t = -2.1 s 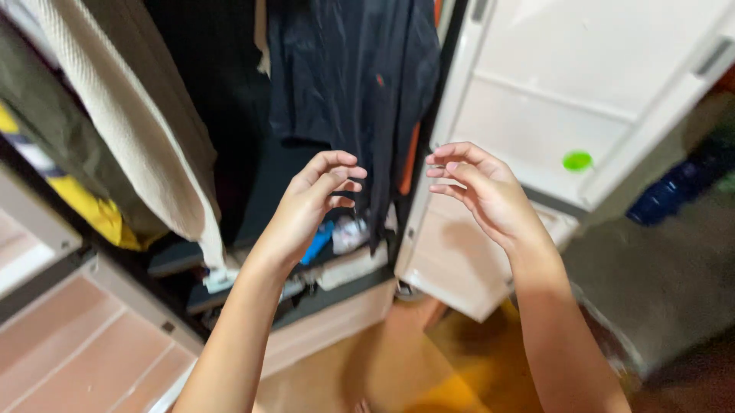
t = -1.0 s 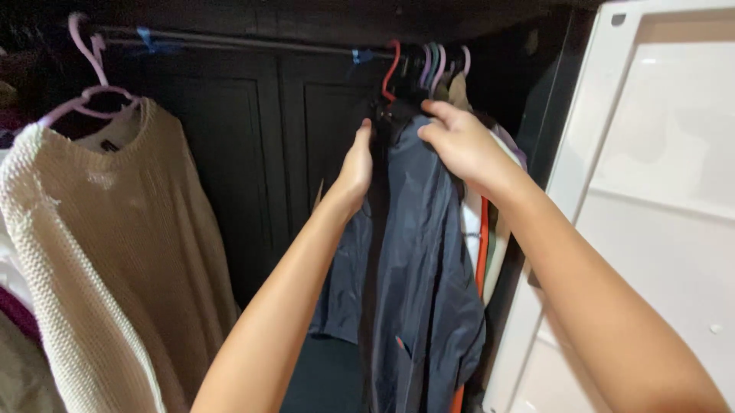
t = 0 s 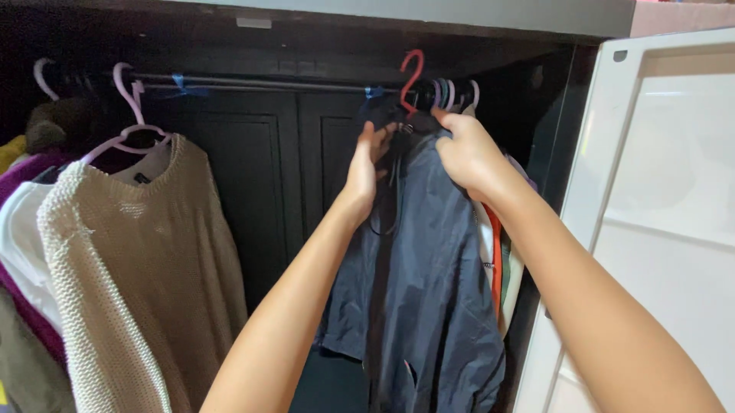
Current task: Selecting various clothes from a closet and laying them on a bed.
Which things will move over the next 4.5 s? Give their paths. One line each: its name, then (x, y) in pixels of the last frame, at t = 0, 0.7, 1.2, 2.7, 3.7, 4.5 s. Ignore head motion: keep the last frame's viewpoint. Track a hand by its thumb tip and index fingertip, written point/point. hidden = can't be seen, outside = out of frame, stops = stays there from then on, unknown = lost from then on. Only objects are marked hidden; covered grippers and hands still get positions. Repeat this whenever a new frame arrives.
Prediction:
dark navy jacket on red hanger: (416, 264) (459, 356) outside hidden hidden hidden
left hand: (367, 125)/(393, 124) (353, 212)/(331, 176) (235, 362)/(195, 342) unknown
right hand: (440, 141)/(434, 107) (538, 277)/(509, 231) (540, 377)/(495, 331) unknown

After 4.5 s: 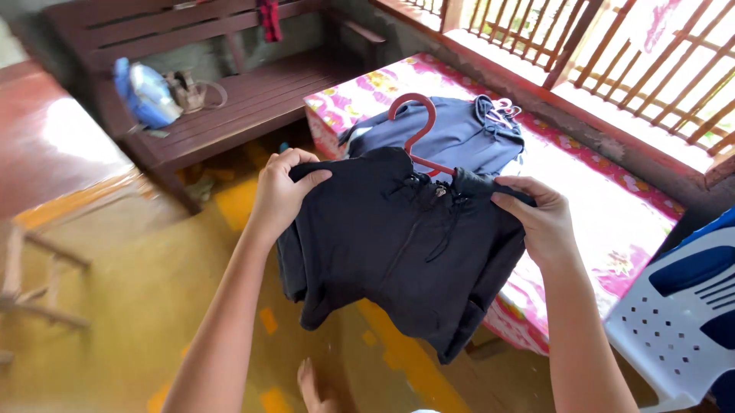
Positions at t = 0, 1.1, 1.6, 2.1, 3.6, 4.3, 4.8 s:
dark navy jacket on red hanger: (402, 247) (436, 141) (440, 191) (436, 181) (436, 181) hidden hidden
left hand: (330, 175)/(317, 165) (448, 77)/(444, 78) (446, 129)/(446, 125) (444, 112)/(451, 112) (558, 392)/outside unknown
right hand: (497, 199)/(499, 183) (526, 131)/(533, 129) (512, 166)/(522, 169) (514, 158)/(521, 158) outside unknown

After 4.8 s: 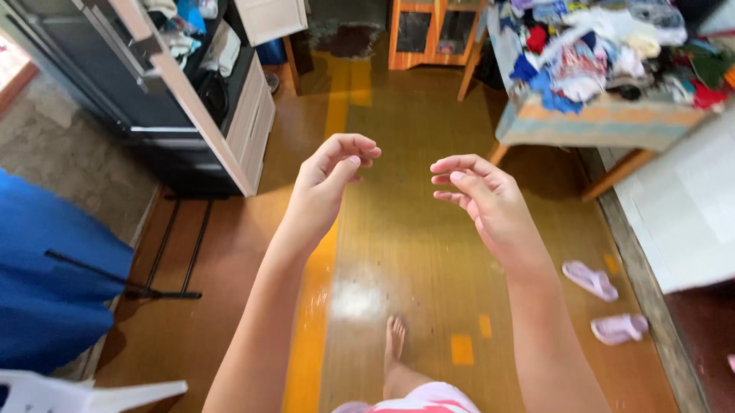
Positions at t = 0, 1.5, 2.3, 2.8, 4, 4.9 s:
left hand: (356, 160)/(371, 150) outside outside outside outside outside
right hand: (454, 173)/(441, 168) outside outside outside outside outside

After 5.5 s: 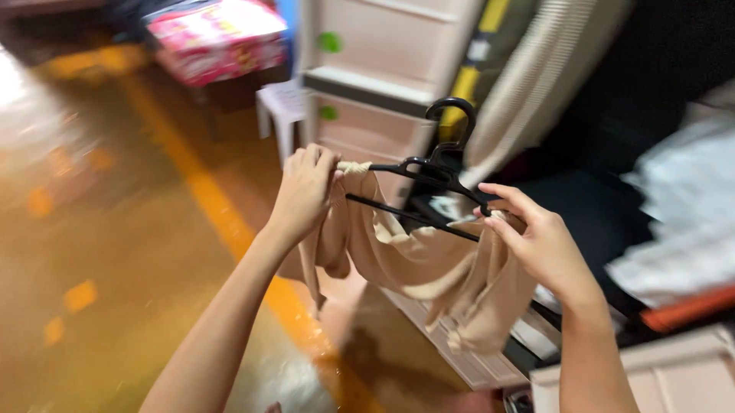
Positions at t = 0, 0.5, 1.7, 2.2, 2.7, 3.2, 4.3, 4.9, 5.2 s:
beige knit top on black hanger: (419, 262) (189, 221) (67, 60) (88, 21) outside outside (227, 37) (219, 16) (219, 16)
left hand: (340, 175)/(337, 161) (64, 170)/(60, 159) outside outside outside outside (250, 15)/(253, 15) outside outside
right hand: (488, 219)/(483, 189) (237, 165)/(214, 142) (82, 6)/outside outside outside outside (258, 19)/(264, 17) (252, 6)/(257, 7) outside

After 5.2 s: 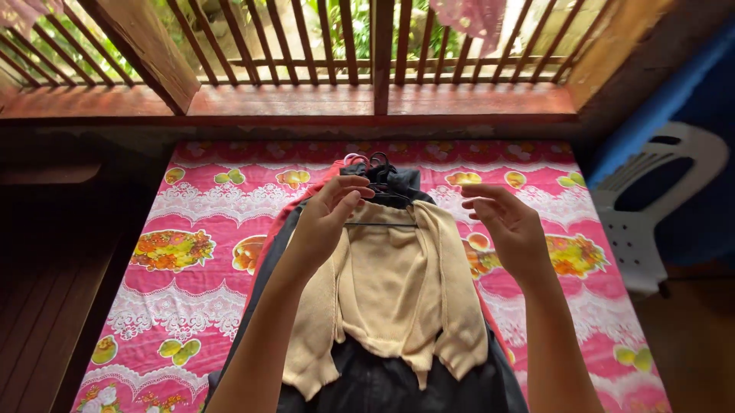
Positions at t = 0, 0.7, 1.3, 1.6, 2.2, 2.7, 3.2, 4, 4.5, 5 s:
left hand: (355, 195)/(365, 185) outside outside unknown
right hand: (476, 205)/(466, 190) outside unknown

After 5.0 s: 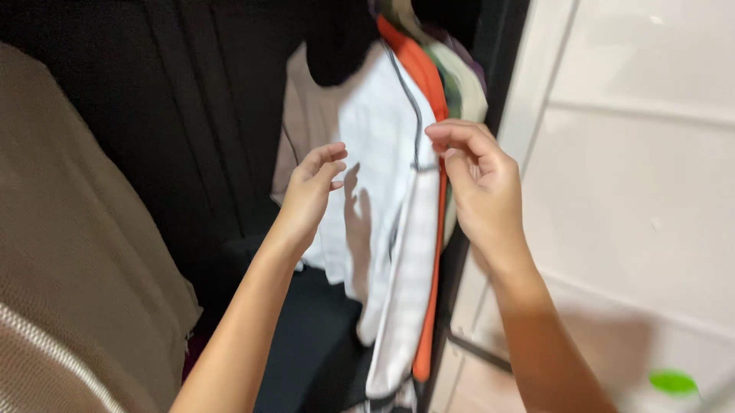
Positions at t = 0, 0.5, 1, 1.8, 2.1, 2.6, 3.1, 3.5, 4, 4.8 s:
white top with black collar on hanger: (367, 184) (367, 188) (356, 177) (363, 214) (354, 256) (370, 383) outside hidden hidden hidden
left hand: (339, 164)/(345, 149) (346, 107)/(351, 107) (334, 92)/(338, 90) (292, 144)/(280, 136) (221, 182)/(171, 155) (191, 396)/outside unknown
right hand: (447, 149)/(429, 135) (384, 120)/(388, 63) (378, 91)/(362, 33) (427, 168)/(421, 100) (449, 217)/(420, 152) (468, 303)/(416, 247) outside unknown

